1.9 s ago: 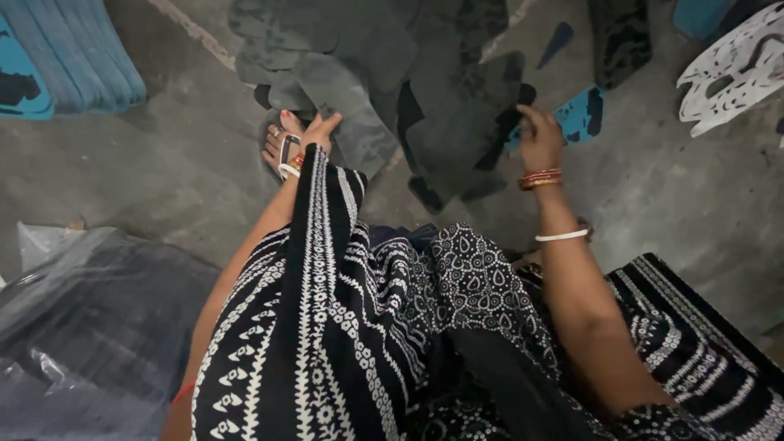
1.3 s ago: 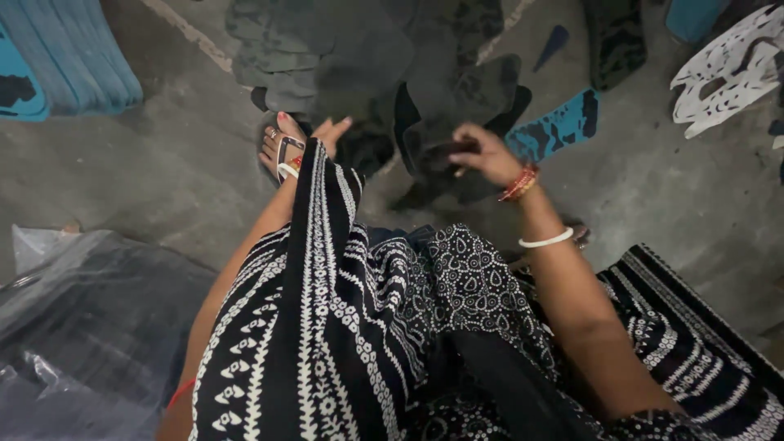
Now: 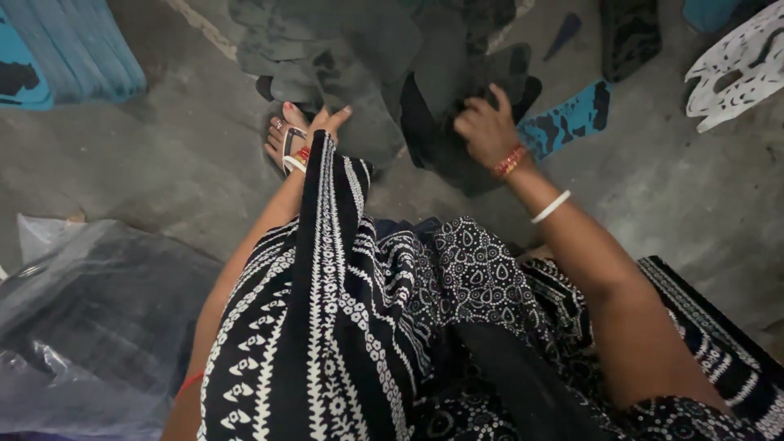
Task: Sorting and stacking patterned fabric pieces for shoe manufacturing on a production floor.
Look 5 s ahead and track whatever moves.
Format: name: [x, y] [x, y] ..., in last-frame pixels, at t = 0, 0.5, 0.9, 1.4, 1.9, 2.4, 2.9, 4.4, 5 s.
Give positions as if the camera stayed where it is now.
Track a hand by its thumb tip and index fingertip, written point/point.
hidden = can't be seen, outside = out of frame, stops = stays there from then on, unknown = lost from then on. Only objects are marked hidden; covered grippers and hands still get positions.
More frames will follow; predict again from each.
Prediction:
stack of dark green camouflage fabric pieces: [359, 108] [373, 108] [369, 113] [367, 111] [367, 119] [354, 103] [374, 102] [346, 104] [273, 109]
left hand: [347, 107]/[350, 95] [370, 122]/[370, 102] [365, 131]/[364, 105] [359, 135]/[360, 113] [364, 135]/[361, 113] [348, 112]/[344, 97] [354, 119]/[351, 101] [329, 131]/[296, 124] [281, 145]/[277, 153]
right hand: [469, 132]/[459, 124] [443, 131]/[437, 132] [446, 105]/[456, 60] [497, 117]/[479, 116] [433, 99]/[429, 62] [476, 98]/[476, 57] [392, 111]/[404, 82] [409, 126]/[396, 123] [409, 33]/[405, 21]

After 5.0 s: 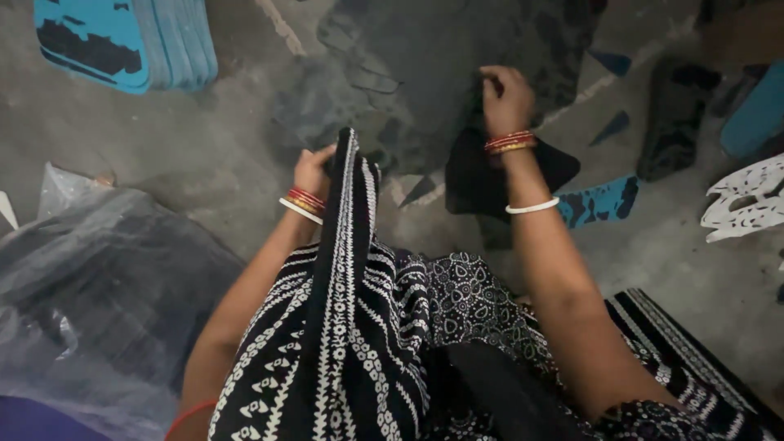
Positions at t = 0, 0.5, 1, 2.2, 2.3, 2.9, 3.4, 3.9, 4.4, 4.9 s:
stack of dark green camouflage fabric pieces: [333, 113] [324, 120] [324, 125] [429, 98] [432, 96] [442, 80] [437, 81] [409, 101] [415, 115] [443, 120]
left hand: [332, 148]/[324, 154] [317, 147]/[308, 140] [316, 153]/[309, 141] [411, 78]/[413, 76] [403, 87]/[411, 77] [389, 86]/[398, 35] [382, 98]/[391, 57] [394, 98]/[384, 67] [396, 94]/[392, 81] [393, 132]/[403, 105]
right hand: [486, 79]/[485, 68] [435, 84]/[422, 57] [442, 83]/[433, 73] [453, 106]/[449, 82] [461, 98]/[460, 78] [490, 96]/[504, 62] [489, 91]/[490, 68] [577, 13]/outside [408, 132]/[406, 104] [499, 118]/[494, 91]

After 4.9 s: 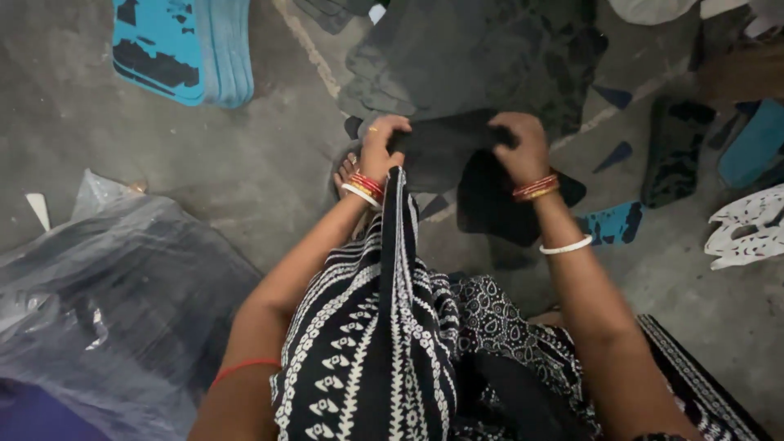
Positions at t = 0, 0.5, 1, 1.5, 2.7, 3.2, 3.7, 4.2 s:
stack of dark green camouflage fabric pieces: [448, 147] [451, 140] [457, 142] [463, 150] [491, 152] [459, 138] [450, 122] [470, 122]
small stack of dark camouflage sole cutouts: [676, 151] [676, 151] [676, 151] [676, 151] [676, 151] [667, 155] [532, 165] hidden
left hand: [400, 157]/[411, 133] [409, 143]/[416, 128] [410, 143]/[421, 127] [421, 148]/[431, 130] [446, 156]/[456, 132] [421, 150]/[428, 123] [423, 110]/[430, 85] [429, 148]/[450, 113]
right hand: [501, 146]/[496, 121] [490, 145]/[490, 128] [489, 147]/[493, 131] [487, 155]/[491, 139] [569, 162]/[575, 151] [653, 182]/[679, 173] [553, 172]/[546, 142] [488, 140]/[485, 108]

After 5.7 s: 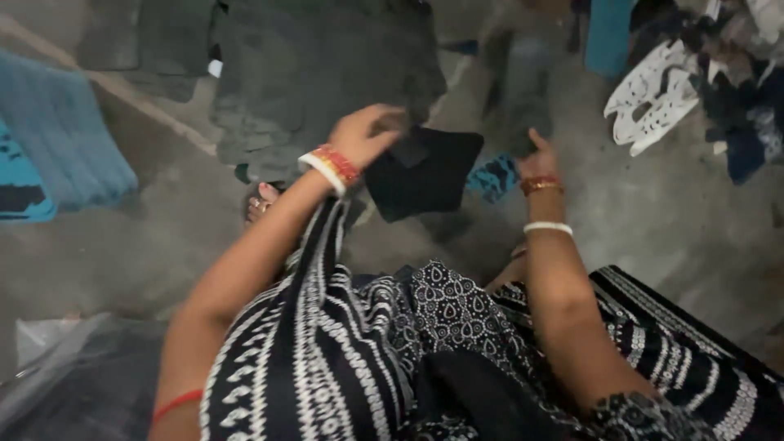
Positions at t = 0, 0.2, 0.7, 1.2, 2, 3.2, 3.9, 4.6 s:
stack of dark green camouflage fabric pieces: [527, 96] [523, 89] [515, 66] [497, 60] stops
camouflage fabric piece with black backing: hidden hidden hidden hidden hidden [293, 133] [295, 32] hidden
left hand: [396, 134]/[399, 111] [330, 165]/[330, 148] [303, 191]/[304, 180] [310, 191]/[309, 178] [261, 145]/[256, 140] [275, 149]/[268, 143] [271, 146]/[258, 133] [283, 130]/[281, 128]
right hand: [532, 130]/[527, 122] [529, 119]/[527, 113] [538, 90]/[536, 106] [389, 135]/[384, 109] [279, 127]/[255, 104] [302, 141]/[275, 119] [325, 45]/outside [230, 75]/[192, 48]

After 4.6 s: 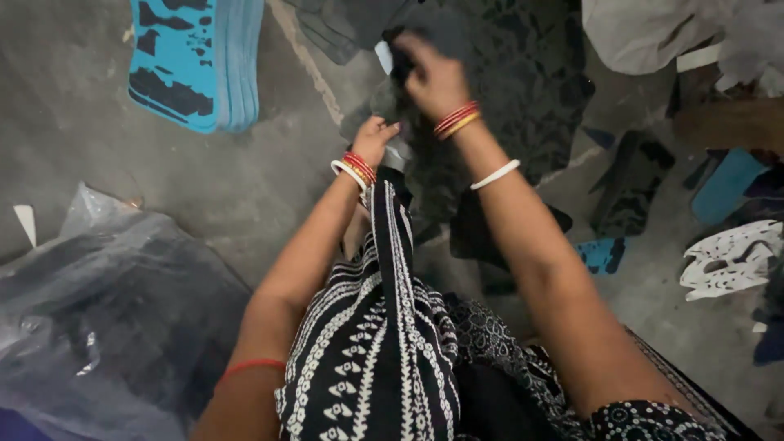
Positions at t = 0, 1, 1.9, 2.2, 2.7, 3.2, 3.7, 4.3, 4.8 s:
camouflage fabric piece with black backing: hidden hidden [419, 138] [548, 74] hidden hidden hidden hidden hidden
camouflage fabric piece with black backing: hidden hidden hidden hidden [431, 166] [527, 97] hidden hidden hidden
camouflage fabric piece with black backing: hidden hidden hidden hidden hidden hidden hidden [430, 155] [470, 130]
left hand: [398, 130]/[396, 127] [388, 137]/[379, 113] [394, 120]/[400, 112] [387, 153]/[385, 150] [407, 156]/[403, 149] [405, 161]/[404, 146] [407, 165]/[407, 135] [409, 153]/[418, 135] [423, 180]/[428, 161]
right hand: [412, 72]/[402, 36] [456, 132]/[443, 118] [438, 151]/[423, 132] [536, 102]/[532, 82] [436, 197]/[431, 170] [531, 115]/[549, 84] [456, 124]/[449, 99] [434, 179]/[430, 158] [478, 142]/[476, 119]

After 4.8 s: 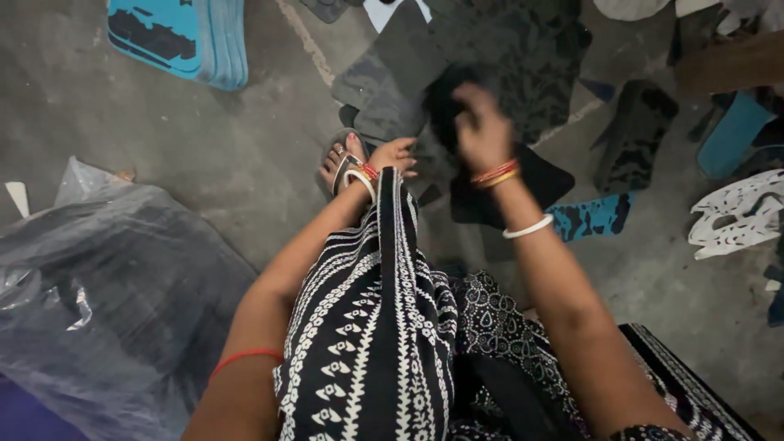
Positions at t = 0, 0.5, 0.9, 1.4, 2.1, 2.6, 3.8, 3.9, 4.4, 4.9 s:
camouflage fabric piece with black backing: hidden [417, 168] [506, 82] hidden hidden hidden hidden hidden hidden hidden
camouflage fabric piece with black backing: hidden hidden hidden hidden [428, 150] [554, 25] hidden hidden hidden hidden
camouflage fabric piece with black backing: hidden hidden hidden hidden hidden hidden [412, 61] [449, 30] hidden hidden
left hand: [414, 160]/[418, 140] [407, 169]/[410, 155] [377, 135]/[362, 90] [381, 124]/[381, 114] [390, 138]/[373, 111] [356, 115]/[348, 101] [387, 123]/[388, 99] [372, 132]/[374, 111] [404, 136]/[403, 125] [433, 149]/[395, 94]
right hand: [465, 116]/[461, 92] [426, 187]/[422, 168] [517, 95]/[534, 62] [397, 151]/[398, 127] [430, 181]/[437, 168] [570, 16]/[579, 1] [422, 66]/[425, 37] [478, 17]/outside [418, 186]/[419, 142] [458, 142]/[476, 110]

